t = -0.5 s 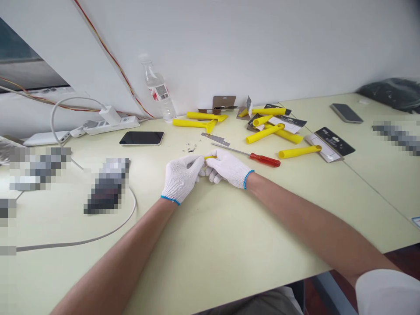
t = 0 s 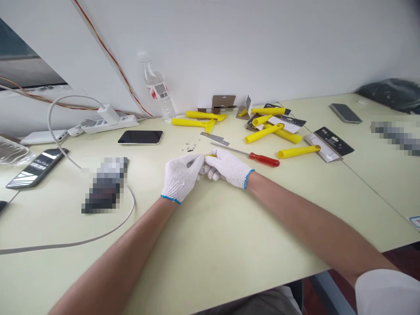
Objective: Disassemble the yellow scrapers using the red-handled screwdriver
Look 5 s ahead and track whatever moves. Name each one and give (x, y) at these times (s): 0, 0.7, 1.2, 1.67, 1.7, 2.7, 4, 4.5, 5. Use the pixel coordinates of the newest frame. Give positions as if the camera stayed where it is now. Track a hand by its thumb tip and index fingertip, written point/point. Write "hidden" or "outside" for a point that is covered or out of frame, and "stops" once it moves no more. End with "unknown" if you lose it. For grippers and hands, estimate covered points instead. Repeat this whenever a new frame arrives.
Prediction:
small yellow plastic scraper plate: (210, 157) (208, 158) (208, 159) (206, 158) (206, 157) (192, 149) (216, 125) (221, 126) (221, 126)
yellow scraper: (264, 133) (264, 133) (264, 133) (264, 133) (264, 133) (264, 133) (264, 133) (257, 150) (246, 178)
black and white cardboard scraper sleeve: (289, 123) (289, 123) (289, 123) (289, 123) (289, 123) (289, 123) (289, 123) (268, 127) (240, 131)
left hand: (202, 158)/(204, 166) (203, 157)/(205, 162) (202, 159)/(206, 162) (203, 156)/(205, 159) (202, 156)/(205, 159) (182, 145)/(183, 149) (169, 140)/(175, 143) (171, 142)/(178, 145) (187, 138)/(193, 145)
right hand: (205, 160)/(205, 161) (205, 163)/(205, 161) (204, 164)/(206, 160) (205, 161)/(207, 160) (206, 161)/(207, 160) (212, 169)/(215, 173) (228, 129)/(229, 128) unknown

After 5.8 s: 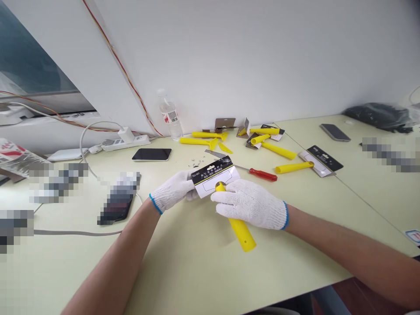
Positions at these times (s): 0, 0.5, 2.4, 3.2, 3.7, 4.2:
yellow scraper: (235, 219) (220, 195) (198, 176) (183, 177) (183, 176) (184, 164)
black and white cardboard scraper sleeve: (215, 176) (208, 171) (235, 128) stops
red-handled screwdriver: (253, 171) (253, 171) (253, 171) (252, 172) (249, 168) (239, 177)
left hand: (208, 183)/(204, 187) (196, 167)/(191, 173) (179, 157)/(177, 161) (189, 164)/(189, 166) (192, 169)/(191, 161) (190, 166)/(182, 158)
right hand: (225, 203)/(223, 210) (223, 169)/(226, 171) (208, 172)/(216, 173) (247, 177)/(258, 178) (244, 166)/(253, 177) (236, 179)/(244, 186)

